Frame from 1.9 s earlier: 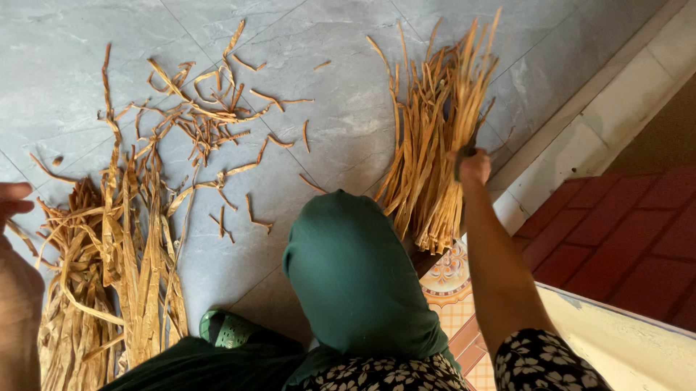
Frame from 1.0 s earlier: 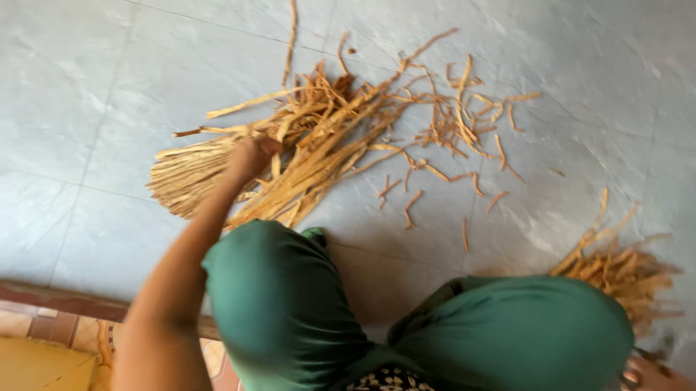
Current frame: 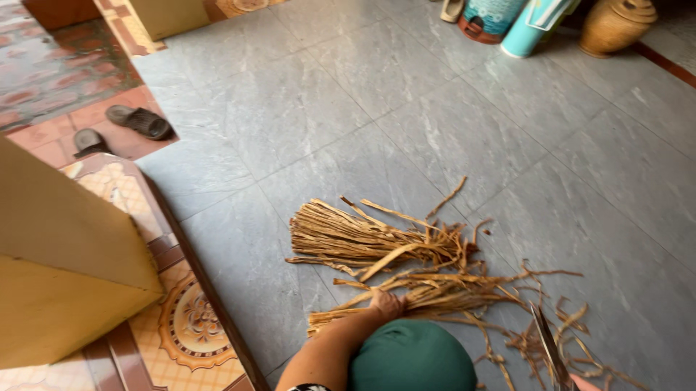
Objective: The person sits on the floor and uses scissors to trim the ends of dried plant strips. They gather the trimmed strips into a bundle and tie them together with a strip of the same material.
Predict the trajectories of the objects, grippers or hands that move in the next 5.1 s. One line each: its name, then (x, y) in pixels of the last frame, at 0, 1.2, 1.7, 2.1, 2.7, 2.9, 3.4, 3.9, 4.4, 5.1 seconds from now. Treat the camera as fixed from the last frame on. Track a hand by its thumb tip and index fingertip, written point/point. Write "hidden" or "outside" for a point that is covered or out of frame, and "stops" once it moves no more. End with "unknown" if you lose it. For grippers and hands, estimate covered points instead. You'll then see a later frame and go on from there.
metal scissors with gray handles: hidden (610, 371) (614, 383) (613, 383) outside outside outside outside outside (679, 390)
bundle of dried plant strips: (419, 301) (438, 246) (460, 206) (473, 271) (610, 226) (621, 213) (589, 196) (600, 215) (600, 214) (670, 288)
left hand: (405, 308)/(402, 294) (430, 272)/(436, 268) (479, 225)/(485, 218) (488, 303)/(491, 297) (640, 224)/(640, 234) (653, 194)/(658, 206) (605, 171)/(615, 182) (620, 202)/(628, 212) (631, 226)/(636, 235) (693, 342)/outside

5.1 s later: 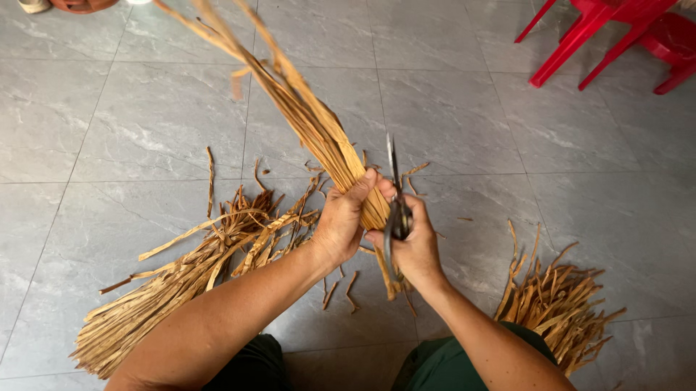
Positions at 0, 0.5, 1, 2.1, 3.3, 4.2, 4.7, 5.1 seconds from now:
metal scissors with gray handles: (398, 202) (374, 253) (386, 233) (429, 218) (425, 218) (458, 211) (455, 213) (452, 213)
bundle of dried plant strips: (335, 152) (349, 174) (317, 173) (308, 189) (318, 196) (316, 202) (319, 207) (317, 208)
left hand: (370, 173)/(380, 179) (368, 172)/(376, 175) (337, 163)/(351, 165) (333, 197)/(317, 216) (331, 192)/(327, 222) (334, 200)/(328, 225) (335, 213)/(318, 236) (334, 215)/(333, 219)
right hand: (366, 235)/(392, 199) (353, 259)/(363, 241) (371, 258)/(380, 245) (418, 245)/(410, 212) (407, 246)/(417, 218) (431, 233)/(440, 210) (432, 235)/(438, 218) (427, 236)/(440, 207)

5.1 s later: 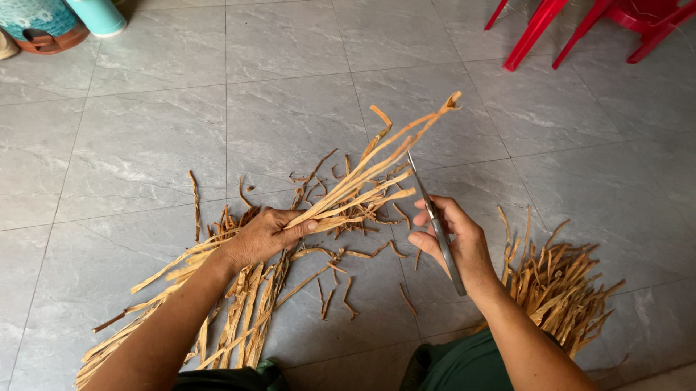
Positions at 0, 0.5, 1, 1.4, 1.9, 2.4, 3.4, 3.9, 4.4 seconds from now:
metal scissors with gray handles: (431, 211) (425, 209) (429, 212) (440, 208) (430, 217) (458, 197) (405, 214) (369, 199) (366, 193)
bundle of dried plant strips: (298, 222) (295, 229) (296, 226) (291, 223) (293, 229) (289, 213) (303, 215) (324, 183) (330, 167)
left hand: (315, 226)/(316, 230) (314, 235)/(313, 217) (314, 232)/(310, 220) (305, 226)/(306, 232) (307, 235)/(310, 236) (298, 200)/(304, 234) (321, 215)/(332, 230) (332, 151)/(334, 175) (335, 143)/(345, 158)
right hand: (409, 237)/(418, 206) (407, 244)/(417, 212) (410, 241)/(418, 218) (418, 232)/(423, 209) (411, 245)/(416, 218) (432, 216)/(435, 198) (391, 234)/(391, 214) (359, 228)/(364, 195) (347, 217)/(348, 194)

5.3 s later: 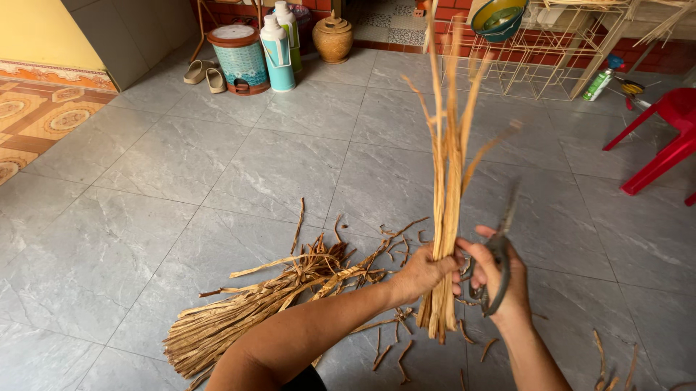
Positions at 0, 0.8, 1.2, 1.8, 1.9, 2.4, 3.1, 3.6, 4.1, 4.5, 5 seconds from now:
metal scissors with gray handles: (499, 241) (501, 241) (533, 227) (667, 243) outside outside outside outside outside outside (429, 298)
bundle of dried plant strips: (447, 212) (502, 197) (532, 196) (645, 221) (675, 253) outside outside outside hidden hidden hidden
bundle of dried plant strips: hidden hidden hidden hidden hidden hidden hidden hidden (293, 370) (301, 350) (305, 349)
left hand: (461, 266)/(465, 263) (461, 296)/(459, 269) (465, 293)/(464, 267) (444, 300)/(441, 273) (411, 291)/(415, 263) (336, 274)/(340, 257) (340, 304)/(341, 286) (327, 285)/(329, 268) (261, 313)/(263, 300) outside/(295, 368) (293, 390)/(285, 380)
right hand: (474, 246)/(478, 231) (469, 247)/(474, 243) (495, 232)/(499, 227) (609, 234)/(636, 223) (658, 254)/(681, 245) outside outside outside outside outside/(562, 361) (429, 329)/(433, 298)

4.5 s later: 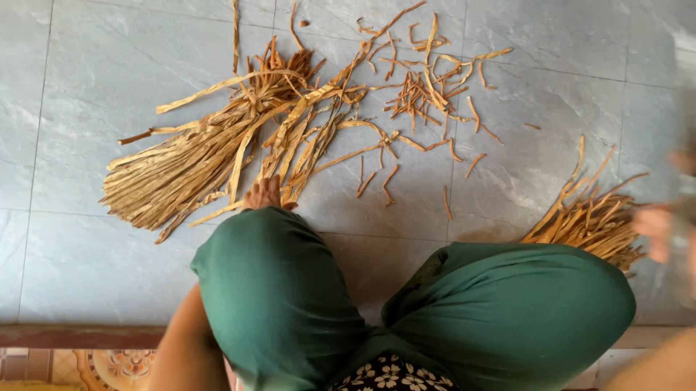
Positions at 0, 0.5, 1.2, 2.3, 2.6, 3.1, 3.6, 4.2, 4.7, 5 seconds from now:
metal scissors with gray handles: (683, 212) (462, 102) (507, 84) (592, 66) (598, 76) (525, 96) (509, 87) (533, 93) (551, 69) (553, 68)
bundle of dried plant strips: (285, 168) (288, 164) (248, 91) outside outside outside outside outside outside outside
left hand: (294, 206)/(281, 184) (283, 201)/(273, 193) (268, 137)/(271, 130) outside outside outside (456, 7)/outside outside outside outside
right hand: (608, 224)/(633, 172) (459, 145)/(466, 101) (492, 126)/(505, 77) (540, 106)/(563, 60) (530, 109)/(568, 65) (481, 118)/(539, 74) (473, 115)/(526, 68) (495, 129)/(523, 80) (502, 106)/(549, 56) (511, 112)/(540, 66)

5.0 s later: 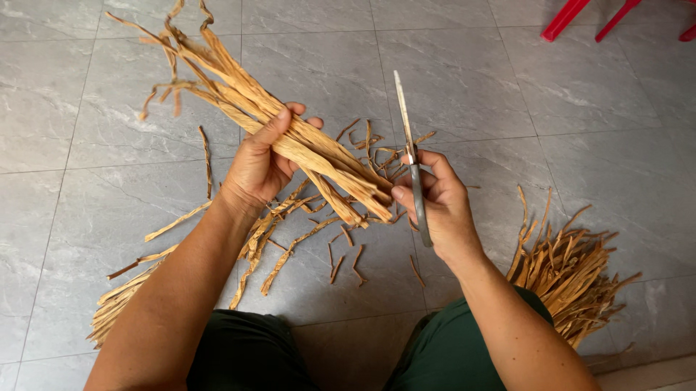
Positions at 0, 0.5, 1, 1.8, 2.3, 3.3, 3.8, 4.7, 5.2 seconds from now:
metal scissors with gray handles: (412, 159) (396, 195) (408, 180) (419, 175) (419, 187) (437, 174) (380, 182) (342, 259) (430, 193)
bundle of dried plant strips: (278, 128) (253, 113) (262, 120) (266, 121) (261, 122) (275, 129) (319, 134) (294, 161) (340, 181)
left hand: (283, 111)/(300, 109) (236, 94)/(248, 87) (253, 103)/(263, 97) (267, 108)/(281, 98) (253, 102)/(266, 92) (282, 113)/(295, 106) (357, 159)/(364, 157) (296, 116)/(308, 121) (361, 188)/(366, 179)
right hand: (398, 190)/(407, 159) (381, 222)/(384, 183) (400, 205)/(382, 182) (396, 191)/(401, 177) (390, 206)/(409, 173) (410, 190)/(423, 174) (360, 219)/(393, 171) (333, 285)/(346, 257) (392, 208)/(417, 185)

